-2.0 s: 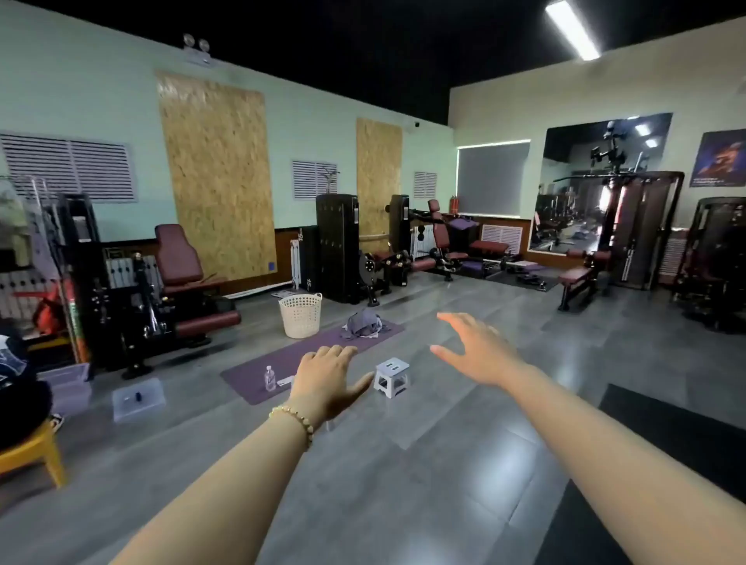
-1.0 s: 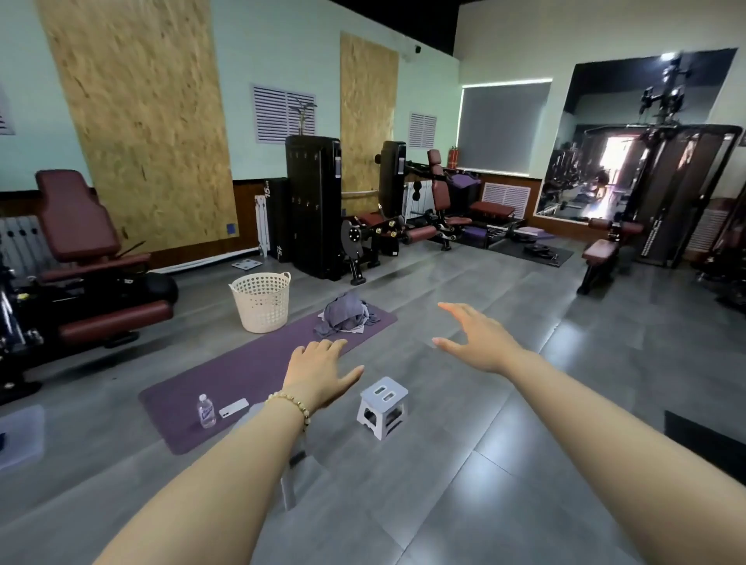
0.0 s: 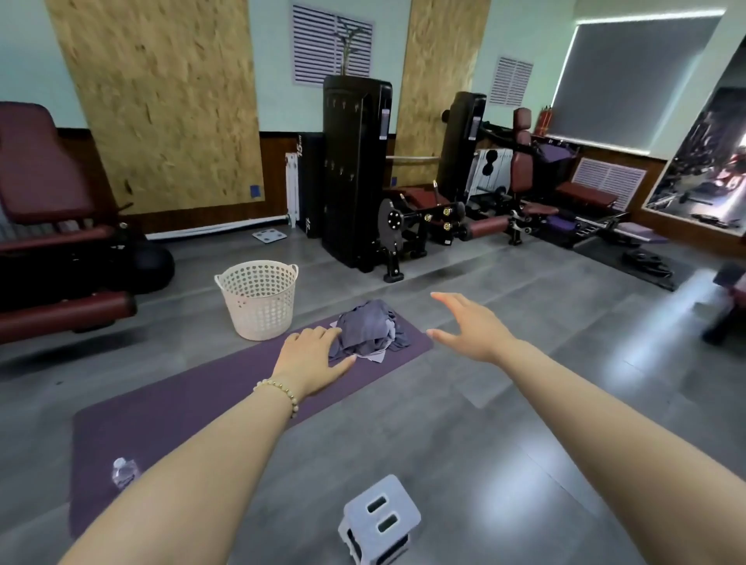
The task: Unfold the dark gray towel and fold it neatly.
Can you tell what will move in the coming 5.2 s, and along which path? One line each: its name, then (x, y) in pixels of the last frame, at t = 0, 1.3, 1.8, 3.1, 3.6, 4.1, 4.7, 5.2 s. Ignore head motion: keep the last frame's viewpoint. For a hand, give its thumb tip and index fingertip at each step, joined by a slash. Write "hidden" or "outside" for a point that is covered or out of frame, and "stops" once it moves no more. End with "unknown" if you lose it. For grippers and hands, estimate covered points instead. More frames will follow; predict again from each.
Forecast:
dark gray towel with white logo: (364, 326) (364, 326) (364, 326) (364, 325) (355, 322) (316, 325) (284, 346) (294, 347)
left hand: (357, 356)/(340, 328) (351, 243)/(340, 240) (324, 243)/(317, 242) (339, 347)/(333, 348) (316, 322)/(317, 327) (260, 319)/(261, 326) (255, 331)/(260, 338) (279, 328)/(286, 335)
right hand: (428, 329)/(433, 290) (377, 240)/(377, 230) (352, 243)/(354, 237) (336, 337)/(334, 343) (328, 328)/(334, 328) (303, 314)/(304, 321) (271, 337)/(271, 343) (290, 332)/(291, 336)

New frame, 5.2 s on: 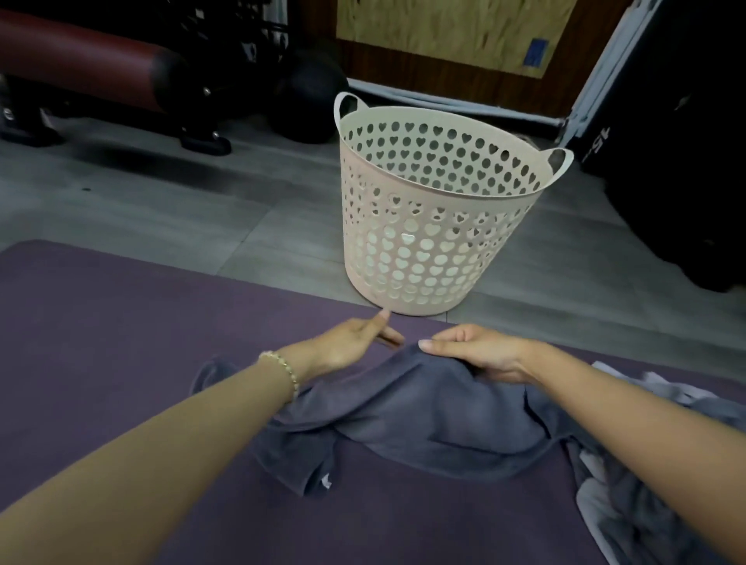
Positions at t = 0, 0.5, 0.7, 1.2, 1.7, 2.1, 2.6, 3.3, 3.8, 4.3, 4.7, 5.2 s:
dark gray towel with white logo: (402, 414) (391, 400) (375, 445) (368, 472) (384, 438) (384, 404) (421, 434) (440, 483) (395, 454) (384, 481) (394, 447) (381, 457)
left hand: (391, 309)/(404, 346) (310, 284)/(282, 307) (305, 325)/(278, 330) (400, 418)/(384, 437) (402, 372)/(387, 397) (410, 348)/(390, 367) (422, 322)/(400, 333) (476, 437)/(462, 408) (322, 400)/(316, 374) (293, 412)/(291, 406) (284, 415)/(284, 382) (294, 492)/(265, 478)
right hand: (420, 354)/(416, 369) (485, 376)/(462, 378) (442, 374)/(438, 371) (477, 443)/(497, 470) (484, 402)/(475, 411) (569, 339)/(535, 352) (585, 486)/(532, 485) (592, 555)/(588, 529) (378, 416)/(388, 390) (327, 423)/(334, 456) (290, 457)/(331, 468) (349, 521)/(375, 510)

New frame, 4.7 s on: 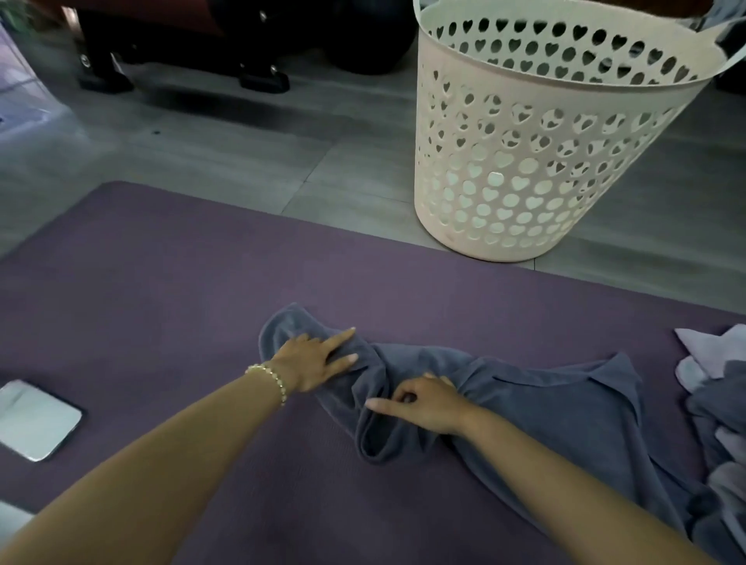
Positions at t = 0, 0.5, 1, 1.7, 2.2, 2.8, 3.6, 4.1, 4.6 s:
dark gray towel with white logo: (484, 402) (469, 410) (444, 426) (384, 405) (387, 380) (524, 419) (489, 412) (459, 402) (427, 378)
left hand: (355, 357)/(354, 323) (371, 437)/(338, 419) (299, 199)/(319, 276) (395, 314)/(380, 284) (550, 391)/(538, 381) (650, 301)/(625, 271) (630, 468)/(603, 415) (616, 481)/(583, 421) (296, 387)/(280, 360)
right hand: (366, 400)/(408, 416) (434, 474)/(459, 466) (636, 272)/(503, 293) (456, 318)/(462, 307) (556, 434)/(577, 440) (678, 338)/(671, 340) (697, 548)/outside outside/(734, 559) (392, 419)/(403, 390)

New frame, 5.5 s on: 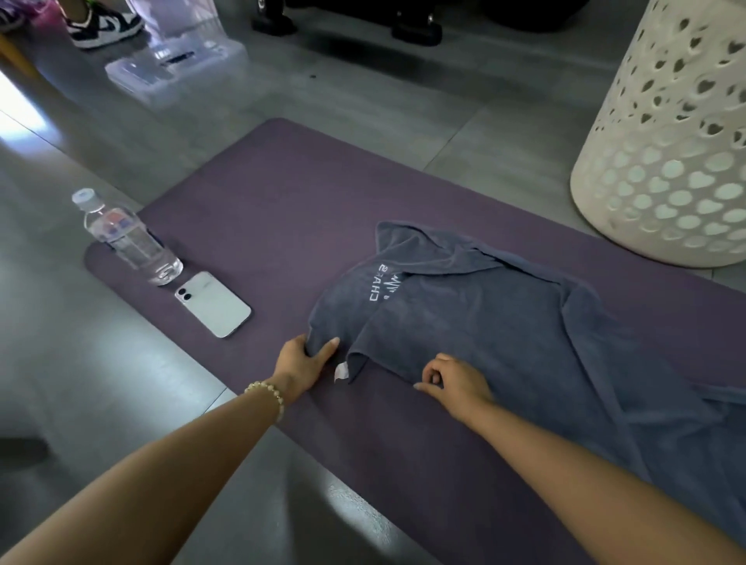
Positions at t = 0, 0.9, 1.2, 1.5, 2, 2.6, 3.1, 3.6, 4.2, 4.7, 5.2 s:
dark gray towel with white logo: (548, 361) (585, 377) (617, 431) (714, 502) outside (712, 520) outside outside (539, 420) (534, 421) (530, 401)
left hand: (338, 337)/(327, 349) (413, 287)/(416, 297) (606, 342)/(585, 353) outside outside outside/(730, 394) outside outside (510, 328)/(485, 290) (544, 377)/(515, 371) (482, 266)/(476, 276)
right hand: (414, 385)/(426, 383) (438, 312)/(423, 322) (637, 366)/(607, 375) outside outside outside outside unknown

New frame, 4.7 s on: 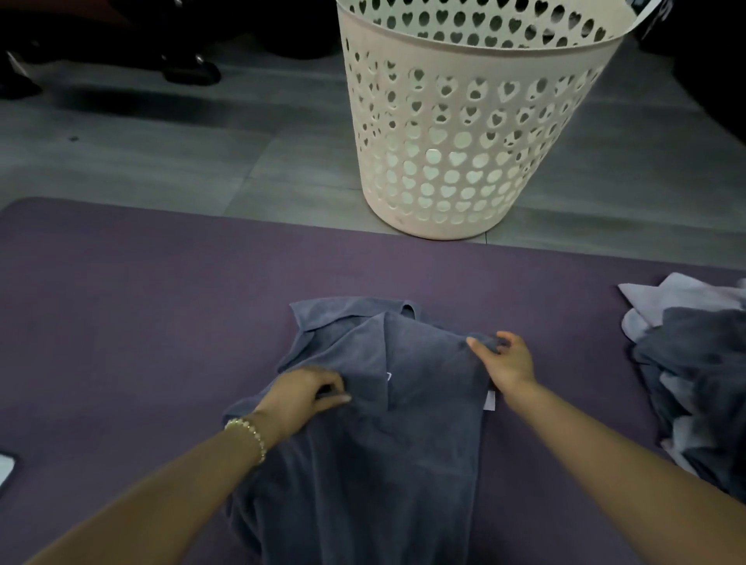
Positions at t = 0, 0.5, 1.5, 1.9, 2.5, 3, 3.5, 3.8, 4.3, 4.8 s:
dark gray towel with white logo: (373, 437) (372, 419) (378, 401) (399, 333) (440, 49) (447, 177) (400, 368) (399, 387) (394, 377) (394, 375)
left hand: (358, 395)/(341, 397) (293, 299)/(292, 311) (303, 266)/(306, 286) (257, 157)/(262, 174) outside outside (290, 248)/(287, 263) (298, 258)/(293, 274) (307, 281)/(304, 301) (304, 291)/(287, 279)
right hand: (467, 340)/(492, 335) (477, 338)/(490, 334) (490, 321)/(488, 329) (635, 199)/(586, 216) unknown

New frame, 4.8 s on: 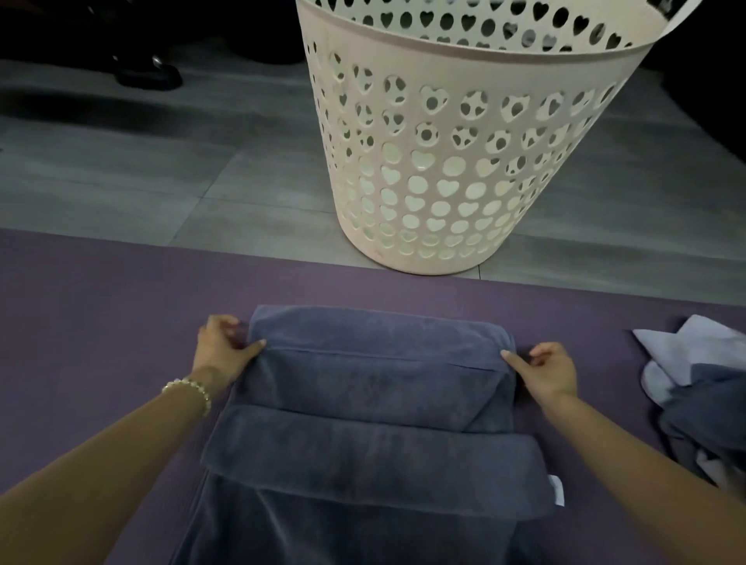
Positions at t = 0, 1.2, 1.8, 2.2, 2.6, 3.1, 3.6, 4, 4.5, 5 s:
dark gray towel with white logo: (373, 443) (378, 442) (365, 460) (364, 487) (368, 504) (369, 519) (368, 513) (368, 513) (368, 513) (369, 505)
left hand: (261, 344)/(241, 328) (256, 317)/(254, 320) (251, 418)/(236, 439) outside outside outside outside outside outside outside
right hand: (503, 352)/(523, 356) (503, 331)/(508, 336) (511, 423)/(516, 417) outside outside outside outside outside outside outside

